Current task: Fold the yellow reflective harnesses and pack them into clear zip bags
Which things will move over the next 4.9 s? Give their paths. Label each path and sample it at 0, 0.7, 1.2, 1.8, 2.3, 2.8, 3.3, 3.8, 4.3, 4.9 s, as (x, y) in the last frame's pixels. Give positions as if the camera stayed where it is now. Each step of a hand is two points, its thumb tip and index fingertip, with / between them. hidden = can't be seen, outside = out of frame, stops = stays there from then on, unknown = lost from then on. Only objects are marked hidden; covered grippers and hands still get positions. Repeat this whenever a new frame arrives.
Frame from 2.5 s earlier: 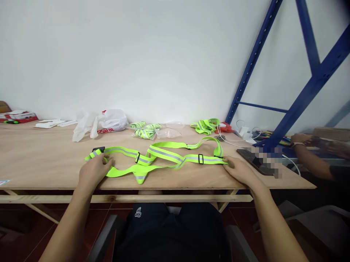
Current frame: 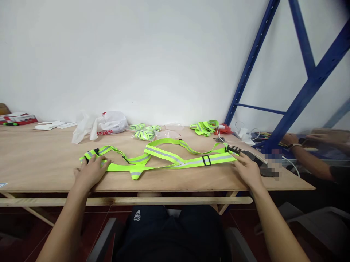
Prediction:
yellow reflective harness: (159, 155) (156, 155) (156, 156) (156, 155) (154, 153) (160, 147) (161, 148) (168, 136) (166, 142) (165, 153)
left hand: (111, 159)/(107, 159) (110, 159)/(109, 159) (130, 173)/(135, 167) (137, 164)/(140, 157) (136, 165)/(135, 169) (126, 159)/(125, 164) (117, 143)/(114, 147) (109, 127)/(100, 129) (107, 128)/(104, 128) (129, 148)/(133, 143)
right hand: (234, 160)/(229, 154) (221, 159)/(217, 152) (198, 170)/(194, 165) (166, 158)/(166, 148) (158, 144)/(162, 146) (173, 137)/(179, 140) (178, 151)/(179, 144) (202, 133)/(202, 134) (199, 147)/(197, 141) (203, 151)/(198, 148)

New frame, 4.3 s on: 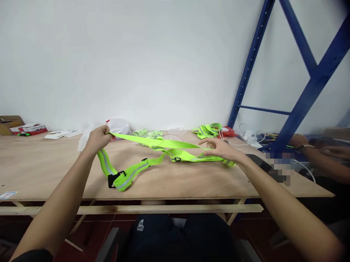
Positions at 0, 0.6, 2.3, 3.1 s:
yellow reflective harness: (167, 148) (166, 158) (164, 134) (168, 142)
left hand: (109, 136)/(107, 135) (131, 154)/(135, 149) (118, 101)/(116, 110) (128, 120)/(126, 120)
right hand: (201, 152)/(199, 145) (205, 156)/(199, 153) (224, 117)/(223, 119) (226, 123)/(235, 123)

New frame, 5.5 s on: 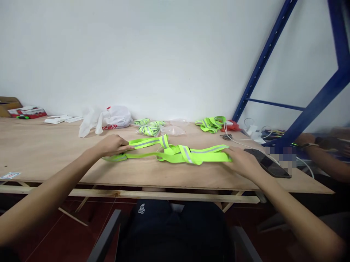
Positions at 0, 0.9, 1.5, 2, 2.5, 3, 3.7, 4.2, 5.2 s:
yellow reflective harness: (171, 151) (172, 147) (176, 147) (177, 145) (175, 145) (172, 144) (178, 144) (179, 140) (182, 137)
left hand: (135, 145)/(121, 149) (172, 135)/(167, 140) (173, 142)/(170, 146) (174, 139)/(174, 141) (172, 144)/(171, 136) (171, 142)/(170, 141) (175, 133)/(168, 139) (168, 135)/(170, 134) (164, 139)/(168, 134)

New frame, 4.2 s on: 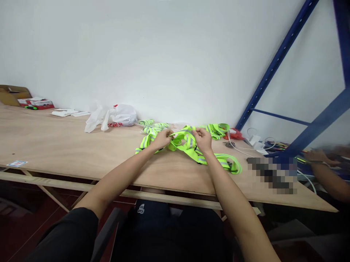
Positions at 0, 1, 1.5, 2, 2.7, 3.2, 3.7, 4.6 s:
yellow reflective harness: (183, 143) (186, 141) (188, 144) (181, 141) (180, 151) (171, 146) (171, 147) (167, 143)
left hand: (173, 137)/(174, 137) (169, 141)/(173, 136) (158, 140)/(162, 137) (137, 131)/(133, 128) (190, 138)/(185, 144) (173, 126)/(170, 130) (173, 126)/(170, 132) (164, 121)/(165, 126)
right hand: (191, 130)/(193, 134) (218, 124)/(218, 128) (234, 123)/(229, 127) (222, 124)/(222, 128) (190, 132)/(191, 135) (187, 144)/(188, 139) (196, 142)/(200, 144) (188, 154)/(188, 152)

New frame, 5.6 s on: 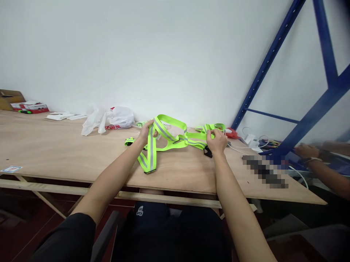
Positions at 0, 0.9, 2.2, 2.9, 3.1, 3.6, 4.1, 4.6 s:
left hand: (155, 118)/(156, 125) (166, 129)/(165, 129) (164, 127)/(165, 125) (160, 125)/(162, 122) (162, 126)/(163, 124) (165, 128)/(166, 126) (164, 130)/(165, 128) (167, 135)/(164, 133)
right hand: (209, 131)/(208, 134) (180, 147)/(181, 142) (185, 148)/(184, 147) (194, 141)/(192, 141) (193, 142)/(190, 141) (178, 148)/(182, 145) (184, 144)/(183, 139) (189, 144)/(187, 140)

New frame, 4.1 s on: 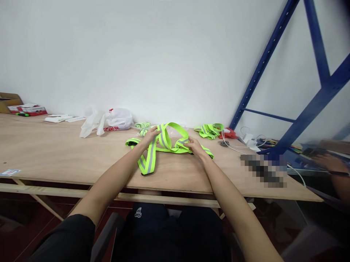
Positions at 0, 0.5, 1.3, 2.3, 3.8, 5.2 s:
yellow reflective harness: (167, 145) (168, 147) (174, 146) (174, 147) (174, 148) (171, 149)
left hand: (163, 131)/(164, 129) (166, 136)/(163, 134) (178, 144)/(181, 143) (180, 135)/(183, 143) (181, 144)/(181, 140) (181, 129)/(180, 125)
right hand: (183, 145)/(181, 140) (188, 144)/(186, 141) (190, 142)/(188, 140) (198, 145)/(195, 139) (185, 146)/(185, 139) (181, 143)/(188, 124)

